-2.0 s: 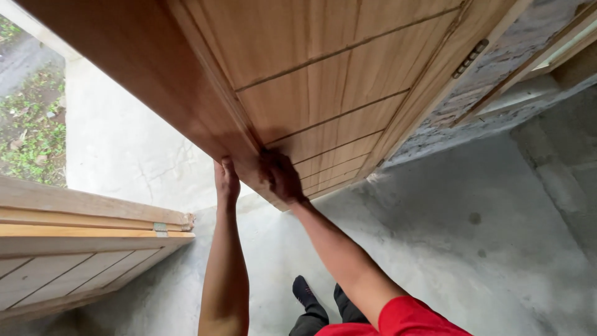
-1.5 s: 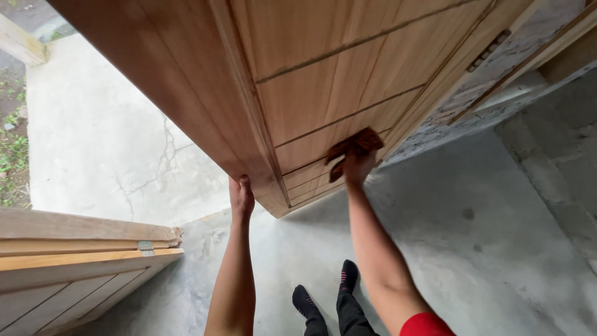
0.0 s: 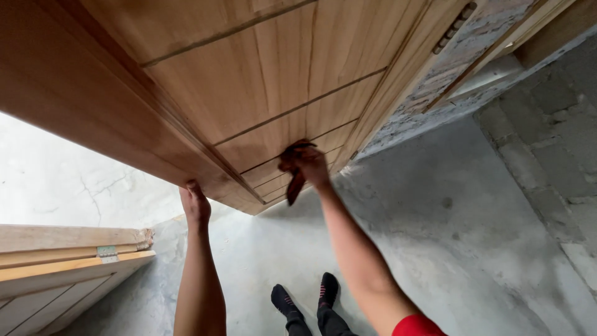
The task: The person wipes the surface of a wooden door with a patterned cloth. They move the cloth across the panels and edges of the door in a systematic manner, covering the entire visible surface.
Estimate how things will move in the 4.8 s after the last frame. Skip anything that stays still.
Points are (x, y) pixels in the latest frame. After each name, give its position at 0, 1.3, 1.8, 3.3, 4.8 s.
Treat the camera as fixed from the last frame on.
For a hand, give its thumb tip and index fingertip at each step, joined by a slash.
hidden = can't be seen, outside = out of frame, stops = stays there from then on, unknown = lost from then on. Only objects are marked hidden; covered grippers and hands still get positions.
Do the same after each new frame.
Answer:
orange and black patterned cloth: (295, 166) (334, 143) (252, 193) (177, 153) (206, 163)
grooved wooden door: (261, 93) (251, 97) (247, 100) (297, 59) (282, 64)
left hand: (186, 179)/(197, 168) (181, 179)/(191, 166) (185, 176)/(191, 164) (157, 160)/(186, 136) (175, 170)/(177, 147)
right hand: (286, 161)/(290, 164) (351, 133)/(350, 132) (262, 177)/(258, 179) (175, 146)/(166, 124) (217, 167)/(185, 145)

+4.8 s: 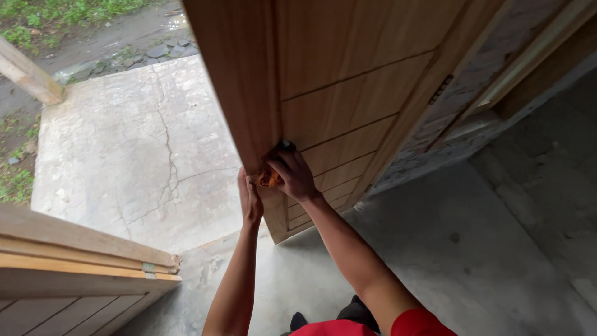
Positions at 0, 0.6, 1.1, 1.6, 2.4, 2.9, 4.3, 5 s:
orange and black patterned cloth: (272, 172) (385, 135) (433, 138) (460, 90) (439, 99) (468, 49) (508, 43) (487, 88)
grooved wooden door: (322, 107) (317, 85) (334, 89) (345, 91) stops
left hand: (249, 177)/(247, 163) (351, 159)/(351, 151) (438, 136)/(425, 142) (385, 127)/(392, 104) (388, 141)/(402, 125) (393, 136)/(400, 115) (411, 117)/(413, 90) (410, 105)/(417, 77)
right hand: (276, 177)/(263, 157) (405, 135)/(413, 128) (424, 146)/(430, 132) (447, 97)/(463, 76) (426, 111)/(444, 89) (452, 72)/(486, 47) (521, 42)/(527, 27) (486, 82)/(495, 72)

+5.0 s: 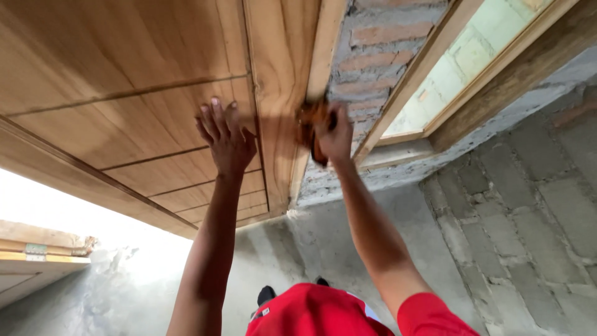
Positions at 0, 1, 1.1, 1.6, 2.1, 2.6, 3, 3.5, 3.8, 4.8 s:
orange and black patterned cloth: (315, 126) (287, 114) (294, 101) (291, 112) (298, 108) (283, 150) (282, 138) (285, 131) (282, 140) (276, 141)
left hand: (243, 130)/(236, 103) (290, 133)/(289, 112) (281, 113)/(295, 97) (293, 119)/(299, 111) (300, 109)/(298, 97) (290, 143)/(295, 149) (276, 144)/(284, 134) (285, 125)/(287, 132) (279, 134)/(287, 125) (275, 137)/(276, 128)
right hand: (314, 120)/(323, 111) (289, 128)/(284, 113) (296, 117)/(293, 100) (312, 123)/(306, 114) (315, 118)/(304, 101) (315, 115)/(301, 99) (316, 120)/(302, 100) (320, 119)/(307, 100) (317, 117)/(304, 99) (334, 117)/(321, 98)

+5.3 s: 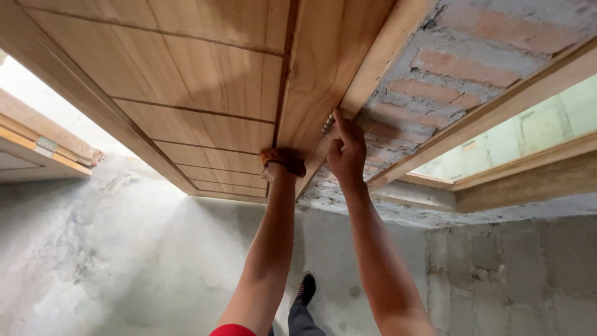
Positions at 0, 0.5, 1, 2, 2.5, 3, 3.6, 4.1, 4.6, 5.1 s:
orange and black patterned cloth: (283, 161) (284, 129) (276, 163) (257, 152) (275, 141) (271, 157) (267, 174) (265, 183) (288, 158) (294, 167)
left hand: (301, 154)/(283, 150) (317, 145)/(305, 120) (278, 174)/(282, 156) (249, 152)/(248, 137) (237, 151)/(249, 129) (238, 145)/(252, 130) (248, 143)/(258, 134) (239, 182)/(249, 165) (237, 188)/(246, 168) (237, 190)/(246, 170)
right hand: (339, 138)/(331, 112) (331, 136)/(326, 108) (292, 161)/(300, 155) (261, 159)/(264, 147) (271, 152)/(269, 139) (270, 165)/(271, 156) (271, 171)/(270, 158) (268, 191)/(265, 179) (290, 166)/(292, 159) (300, 168)/(305, 161)

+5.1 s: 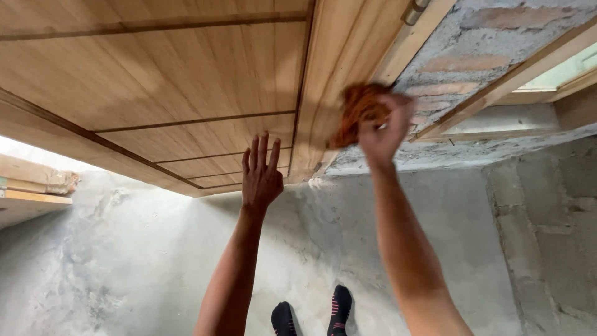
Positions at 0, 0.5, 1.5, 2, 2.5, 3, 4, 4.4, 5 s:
orange and black patterned cloth: (360, 112) (333, 148) (293, 149) (287, 113) (304, 189) (299, 130) outside outside outside
left hand: (271, 171)/(278, 138) (273, 172)/(278, 140) (273, 176)/(273, 147) (274, 175)/(272, 144) (273, 174)/(272, 143) (285, 159)/(280, 124) outside outside unknown
right hand: (369, 113)/(380, 97) (338, 158)/(339, 143) (302, 148)/(303, 157) (285, 120)/(295, 117) (305, 183)/(304, 180) (311, 122)/(301, 144) outside outside unknown

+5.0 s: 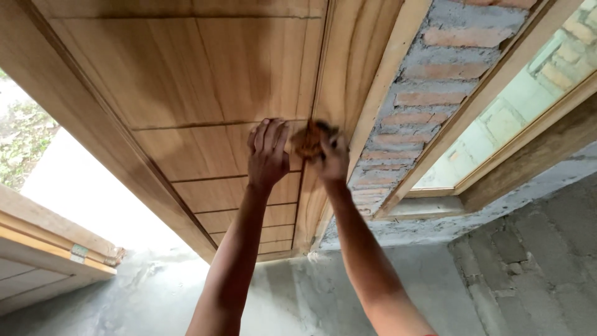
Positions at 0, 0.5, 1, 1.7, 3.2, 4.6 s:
orange and black patterned cloth: (312, 140) (307, 110) (312, 150) (294, 193) (318, 92) (345, 88)
left hand: (279, 148)/(289, 121) (277, 144)/(283, 122) (275, 143)/(282, 122) (275, 143)/(283, 121) (274, 143)/(281, 133) (276, 144)/(282, 134)
right hand: (313, 148)/(318, 132) (312, 106)/(312, 105) (310, 148)/(313, 148) (300, 183)/(302, 186) (325, 85)/(319, 92) (343, 95)/(359, 77)

